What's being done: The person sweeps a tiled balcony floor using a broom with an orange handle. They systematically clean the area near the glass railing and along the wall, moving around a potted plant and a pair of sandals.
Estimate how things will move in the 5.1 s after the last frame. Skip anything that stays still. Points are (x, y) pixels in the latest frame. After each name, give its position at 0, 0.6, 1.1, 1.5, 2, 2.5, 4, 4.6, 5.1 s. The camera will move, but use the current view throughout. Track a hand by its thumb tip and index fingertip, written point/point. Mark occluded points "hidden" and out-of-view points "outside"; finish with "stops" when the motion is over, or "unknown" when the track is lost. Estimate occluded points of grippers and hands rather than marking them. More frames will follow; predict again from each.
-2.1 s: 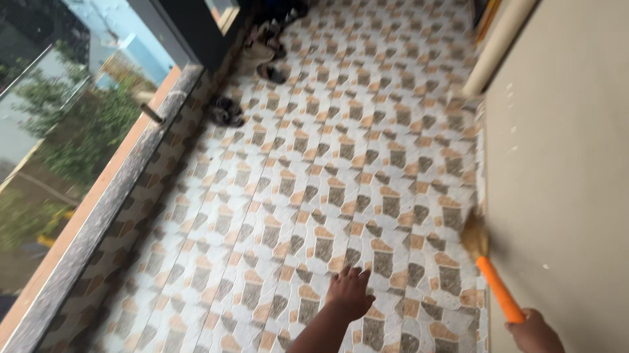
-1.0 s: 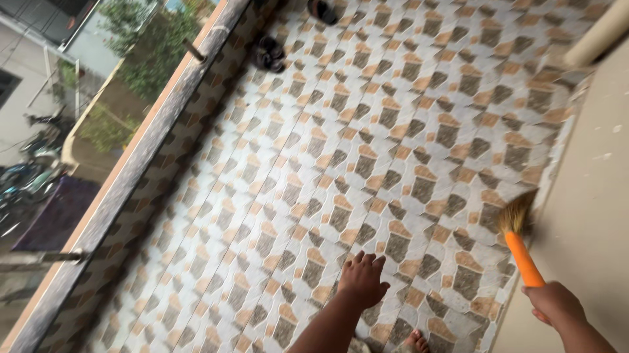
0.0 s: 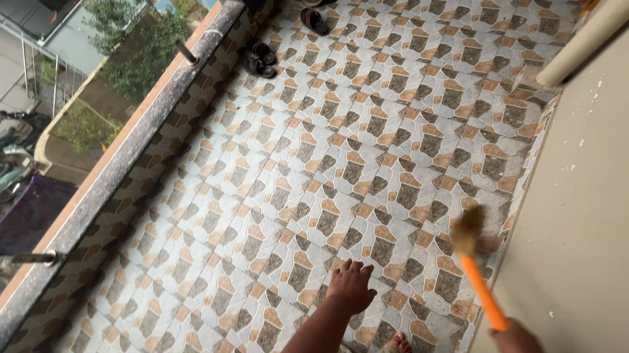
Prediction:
grass broom with orange handle: (473, 272) (465, 259) (436, 293) (462, 260) (490, 270) (509, 246) (387, 221) (420, 164) (339, 233)
left hand: (375, 292)/(370, 265) (367, 297)/(363, 272) (367, 297)/(362, 271) (368, 297)/(364, 273) (362, 290)/(357, 264) (357, 278)/(357, 255) (329, 262)/(321, 243) (326, 261)/(316, 247) (338, 243)/(323, 238)
right hand: (482, 324)/(497, 321) (489, 331)/(505, 308) (486, 349)/(483, 323) (486, 325)/(493, 307) (498, 314)/(505, 309) (525, 294)/(540, 286) (441, 251)/(439, 250) (449, 196)/(457, 184) (396, 215)/(386, 206)

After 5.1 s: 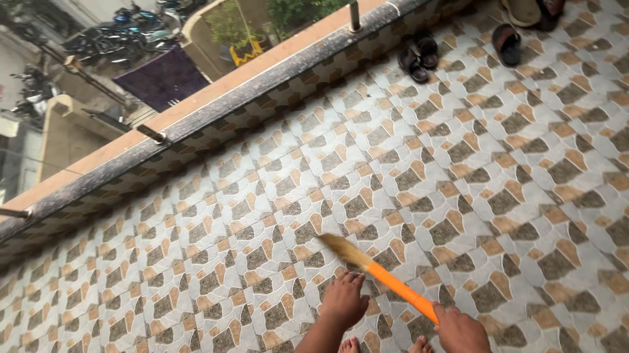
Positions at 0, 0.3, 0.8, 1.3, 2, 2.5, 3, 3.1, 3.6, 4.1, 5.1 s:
grass broom with orange handle: (380, 274) (453, 234) (405, 246) (438, 211) (372, 221) (511, 113) (433, 149) (399, 170) (423, 155) (348, 188) (352, 157)
left hand: (367, 297)/(361, 275) (366, 291)/(362, 270) (334, 290)/(332, 269) (330, 276)/(327, 257) (338, 252)/(335, 233) (360, 220)/(352, 205) (379, 193)/(370, 180) (375, 192)/(366, 179) (340, 214)/(332, 200) (304, 210)/(297, 197) (312, 178)/(303, 168)
right hand: (442, 327)/(444, 307) (486, 291)/(493, 279) (444, 305)/(446, 280) (477, 280)/(485, 260) (441, 267)/(439, 242) (538, 188)/(543, 176) (483, 186)/(477, 176) (461, 199)/(453, 187) (468, 194)/(476, 181) (400, 213)/(401, 201) (400, 173)/(404, 163)

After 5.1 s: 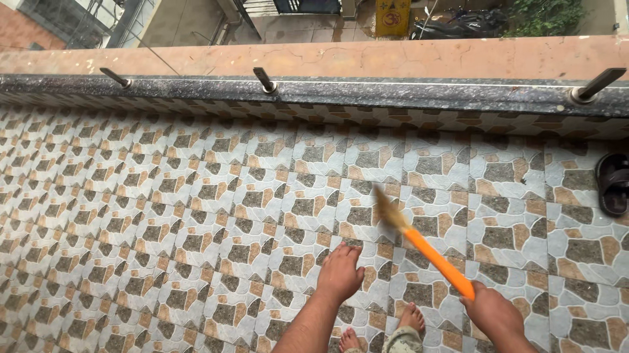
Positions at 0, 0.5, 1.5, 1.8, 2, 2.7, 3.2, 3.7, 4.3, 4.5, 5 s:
grass broom with orange handle: (421, 243) (516, 218) (466, 207) (376, 207) (418, 196) (409, 158) (485, 165) (406, 165) (379, 183) (340, 205) (318, 166)
left hand: (361, 268)/(358, 248) (389, 252)/(380, 233) (338, 227)/(331, 211) (335, 225)/(330, 208) (338, 221)/(334, 205) (378, 197)/(369, 183) (392, 184)/(383, 174) (399, 181)/(388, 171) (343, 212)/(333, 202) (316, 220)/(308, 209) (276, 247)/(267, 237)
right hand: (465, 300)/(476, 286) (517, 263)/(539, 272) (484, 259)/(496, 252) (431, 262)/(436, 241) (458, 256)/(469, 235) (464, 188)/(461, 171) (521, 197)/(524, 186) (470, 181)/(463, 168) (428, 213)/(425, 198) (408, 220)/(395, 210) (369, 186)/(359, 175)

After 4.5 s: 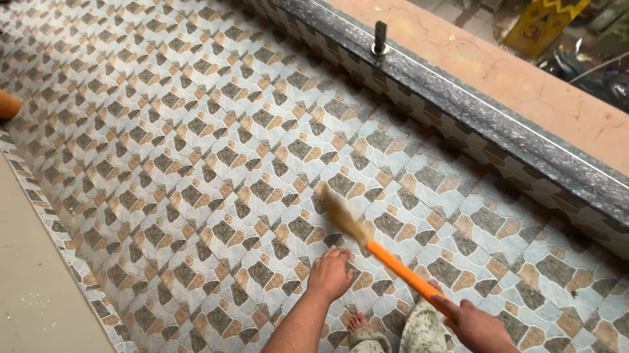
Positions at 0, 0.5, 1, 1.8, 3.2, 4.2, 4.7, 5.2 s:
grass broom with orange handle: (380, 254) (377, 196) (315, 238) (407, 196) (373, 176) (348, 136) (320, 152) (317, 170)
left hand: (350, 272)/(347, 251) (296, 278)/(292, 258) (297, 274)/(290, 256) (296, 258)/(289, 240) (311, 199)/(309, 184) (292, 189)/(289, 177) (281, 190)/(281, 186) (281, 194)/(274, 190)
right hand: (448, 320)/(439, 296) (424, 255)/(418, 233) (374, 282)/(364, 261) (418, 232)/(427, 216) (410, 227)/(409, 213) (383, 177)/(382, 165) (373, 183)/(364, 174) (371, 165)/(356, 166)

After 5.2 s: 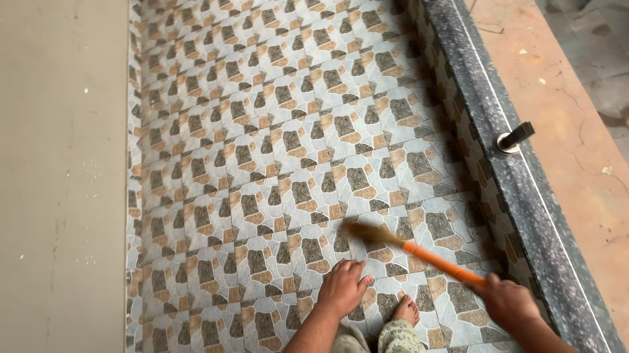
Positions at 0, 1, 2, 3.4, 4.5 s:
grass broom with orange handle: (413, 249) (344, 231) (346, 207) (280, 303) (272, 274)
left hand: (368, 278)/(361, 261) (255, 327)/(250, 307) (258, 352)/(243, 341) (270, 350)/(258, 349) outside
right hand: (484, 296)/(462, 280) (381, 275)/(378, 255) (375, 238)/(368, 215) (339, 287)/(323, 286) (316, 276)/(304, 270)

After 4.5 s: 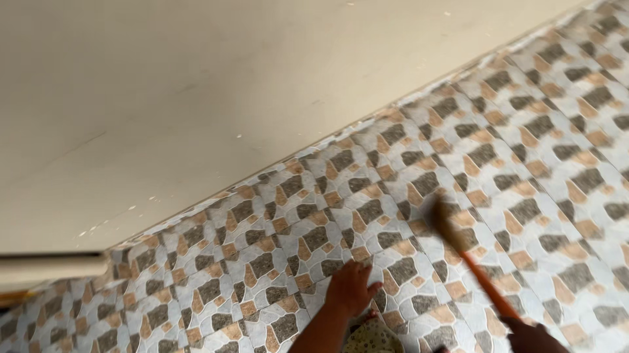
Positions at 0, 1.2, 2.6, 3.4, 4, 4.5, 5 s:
grass broom with orange handle: (470, 263) (523, 207) (376, 199) (455, 177) (460, 135) (428, 181) (443, 202)
left hand: (382, 282)/(368, 265) (401, 241)/(380, 227) (340, 209)/(334, 190) (355, 182)/(353, 167) (355, 164)/(355, 156) (357, 155)/(362, 144) (357, 150)/(366, 141)
right hand: (501, 326)/(495, 304) (527, 265)/(520, 249) (428, 250)/(421, 235) (469, 234)/(466, 223) (479, 189)/(480, 182) (453, 238)/(449, 222) (444, 273)/(445, 257)

